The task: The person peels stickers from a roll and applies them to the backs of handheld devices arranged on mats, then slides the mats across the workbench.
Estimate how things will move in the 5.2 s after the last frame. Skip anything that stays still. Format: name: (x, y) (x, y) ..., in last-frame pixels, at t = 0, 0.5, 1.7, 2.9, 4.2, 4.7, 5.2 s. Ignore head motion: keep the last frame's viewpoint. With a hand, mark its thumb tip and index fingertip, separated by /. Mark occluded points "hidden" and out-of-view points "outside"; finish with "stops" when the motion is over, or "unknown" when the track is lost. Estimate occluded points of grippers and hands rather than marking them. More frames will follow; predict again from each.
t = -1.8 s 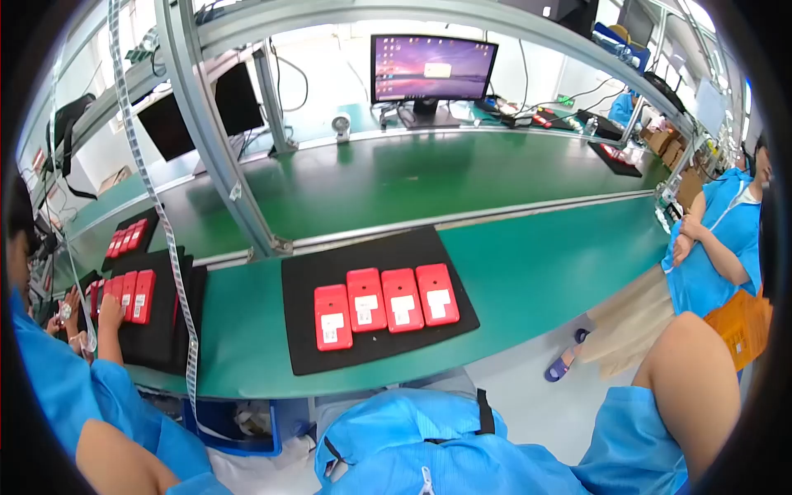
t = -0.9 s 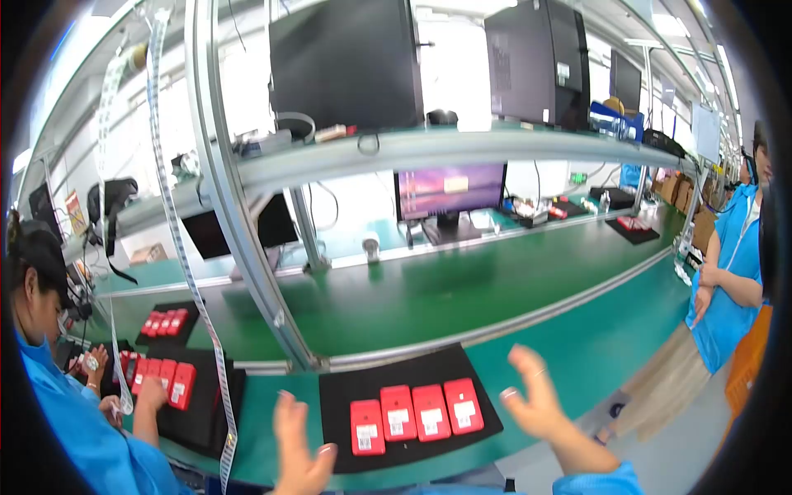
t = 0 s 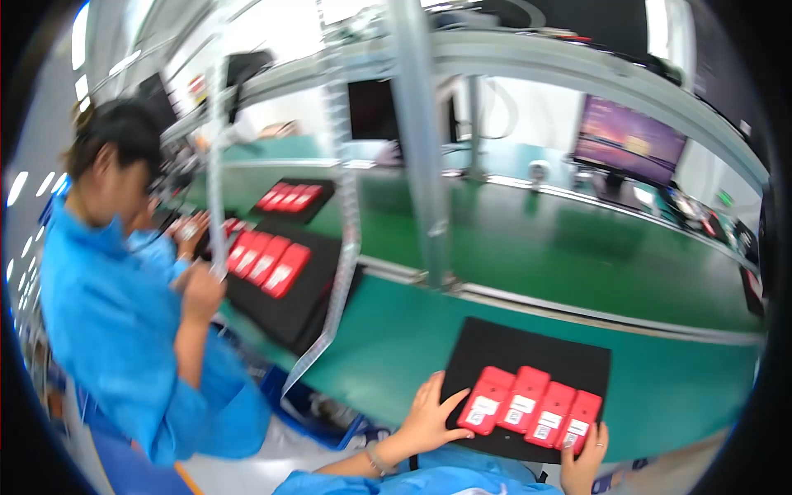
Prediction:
strip of holographic stickers: (332, 324) (295, 363) (154, 412) (292, 446) (295, 452) (363, 438) (452, 407)
black mat with four red devices: (530, 392) (513, 389) stops
left hand: (468, 430)/(462, 390) (301, 431)/(290, 423) (297, 481)/(273, 443) (266, 406)/(263, 396) (350, 464)/(353, 454) (395, 450)/(393, 438) (455, 464)/(457, 435)
right hand: (569, 444)/(596, 423) (548, 424)/(554, 400) (347, 484)/(368, 473) (406, 493)/(418, 486) (385, 425)/(384, 396) (413, 452)/(408, 443) (462, 447)/(463, 438)

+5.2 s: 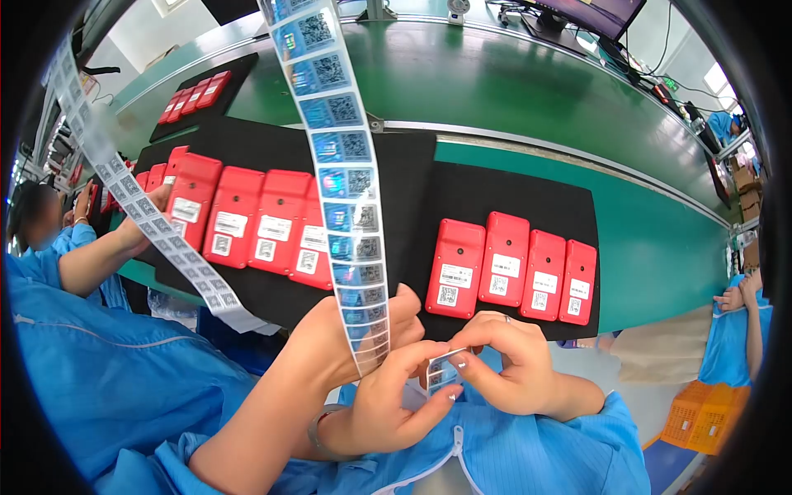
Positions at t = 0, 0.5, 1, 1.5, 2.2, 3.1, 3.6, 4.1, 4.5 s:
strip of holographic stickers: (443, 370) (437, 464) (434, 404) (486, 380) (548, 317) (241, 299) (375, 349) (359, 485) (355, 467)
black mat with four red devices: (507, 251) (507, 251) (534, 256) (535, 259) (597, 271) (375, 225) (480, 262) stops
black mat with four red devices: (291, 223) (291, 223) (291, 223) (291, 223) (291, 223) (387, 327) (561, 430) stops
left hand: (449, 387)/(438, 345) (426, 460)/(432, 455) (427, 409)/(426, 403) (470, 377)/(474, 374) (544, 314)/(547, 308) (239, 257)/(245, 255) (363, 332)/(369, 335) (352, 486)/(346, 473) (374, 482)/(347, 461)
right hand: (453, 362)/(450, 347) (449, 470)/(450, 459) (594, 289)/(612, 262) (616, 266)/(612, 255) (663, 293)/(659, 281) (505, 243)/(506, 216) (602, 300)/(610, 268) (387, 486)/(360, 455) (380, 484)/(356, 470)

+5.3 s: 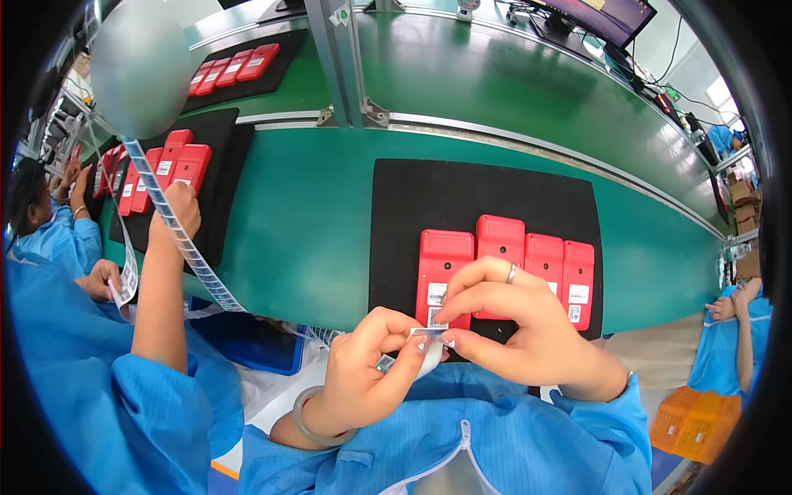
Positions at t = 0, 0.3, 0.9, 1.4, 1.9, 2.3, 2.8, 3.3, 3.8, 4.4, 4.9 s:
strip of holographic stickers: (427, 346) (424, 340) (445, 338) (444, 337) (450, 340) (473, 331) (508, 332) (503, 332) (503, 330) (508, 335) (513, 335)
small holographic sticker: (429, 330) (446, 266) (448, 250) stops
small holographic sticker: hidden hidden hidden hidden hidden (476, 320) (507, 321) (507, 236) stops
left hand: (416, 341)/(411, 334) (420, 330)/(417, 328) (441, 346)/(446, 331) (441, 345)/(445, 330) (441, 344)/(444, 334) (475, 345)/(471, 310) (496, 330)/(495, 327) (496, 342)/(492, 331) (497, 340)/(492, 328) (497, 344)/(498, 329) (520, 349)/(519, 322)
right hand: (451, 337)/(446, 320) (460, 268)/(462, 259) (459, 246)/(455, 242) (459, 245)/(458, 244) (477, 234)/(490, 218) (488, 334)/(483, 314) (534, 319)/(538, 309) (515, 233)/(512, 232) (515, 230)/(512, 229) (533, 227)/(547, 218) (536, 336)/(536, 321)

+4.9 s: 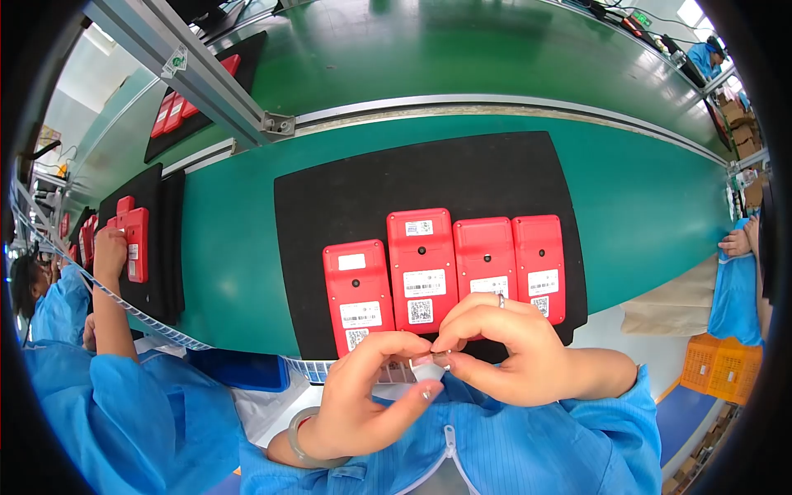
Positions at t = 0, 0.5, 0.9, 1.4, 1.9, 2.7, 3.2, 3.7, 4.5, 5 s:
strip of holographic stickers: (415, 368) (427, 376) (415, 383) (452, 352) (479, 354) (479, 351) (475, 357) (405, 413) (482, 371) (517, 361)
small holographic sticker: (433, 359) (440, 370) (426, 375) (452, 348) (489, 242) stops
small holographic sticker: hidden hidden hidden hidden hidden hidden hidden (417, 407) (476, 369) (536, 236)
left hand: (432, 379)/(424, 350) (442, 385)/(435, 356) (428, 379)/(429, 370) (447, 358)/(448, 348) (473, 366)/(466, 358) (472, 361)/(466, 352) (464, 365)/(466, 358) (415, 423)/(398, 392) (480, 380)/(471, 377) (515, 377)/(501, 368)
right hand: (448, 366)/(439, 351) (465, 368)/(460, 360) (452, 378)/(447, 360) (474, 348)/(469, 335) (503, 237)/(499, 234) (501, 239)/(499, 234) (543, 214)/(537, 196) (423, 416)/(414, 402) (499, 370)/(498, 352) (558, 227)/(554, 226)

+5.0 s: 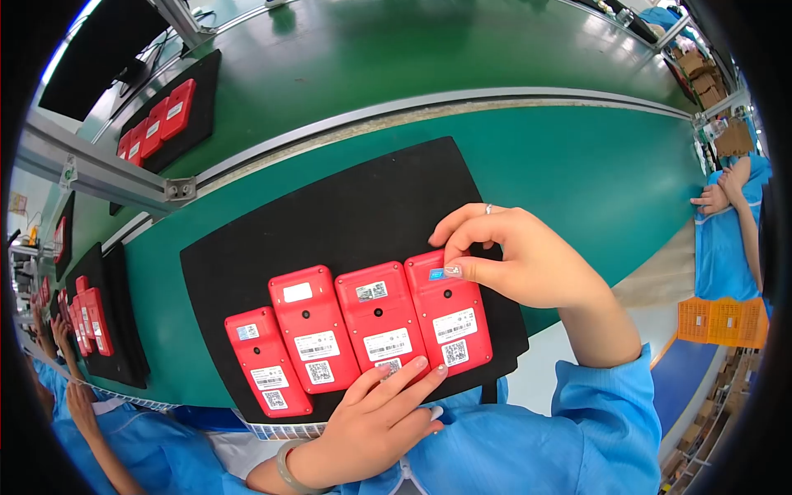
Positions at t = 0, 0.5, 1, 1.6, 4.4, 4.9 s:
strip of holographic stickers: (434, 412) (431, 406) (432, 406) (301, 429) (215, 449) outside
black mat with four red devices: (90, 317) (90, 317) (90, 317) (90, 317) (90, 317) (218, 307)
left hand: (435, 428)/(415, 422) (430, 421)/(412, 418) (432, 421)/(413, 417) (290, 416)/(280, 415) (194, 392)/(191, 373) outside
right hand: (461, 265)/(458, 263) (461, 261)/(457, 266) (457, 268)/(459, 263) (513, 239)/(517, 208) (301, 123)/(314, 100) (252, 338)/(258, 321)

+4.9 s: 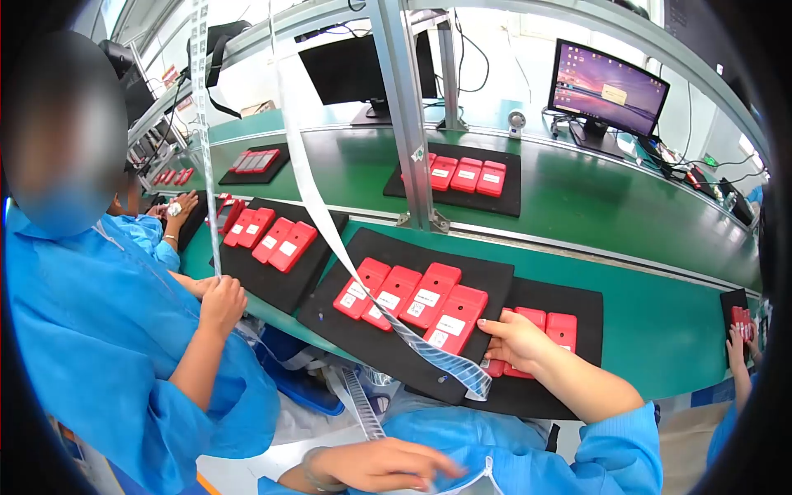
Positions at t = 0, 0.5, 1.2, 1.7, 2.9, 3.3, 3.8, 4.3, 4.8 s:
strip of holographic stickers: (365, 415) (412, 428) (343, 452) (413, 387) (472, 400) (458, 400) (424, 407) (446, 389) (448, 361)
black mat with four red devices: (411, 307) (415, 306) (433, 302) (514, 319) (513, 347) stops
left hand: (431, 490)/(431, 487) (419, 422)/(417, 423) (335, 449)/(337, 451) (421, 372)/(415, 374) (472, 397)/(467, 399) (454, 400)/(450, 399) (434, 426)/(427, 395) (452, 393)/(451, 386) (452, 364)/(446, 361)
right hand: (480, 321)/(475, 319) (486, 315)/(482, 305) (508, 308)/(501, 301) (603, 327)/(595, 314) (576, 353)/(595, 311) (539, 378)/(555, 338) (449, 410)/(442, 398) (466, 389)/(464, 377) (465, 356)/(461, 344)

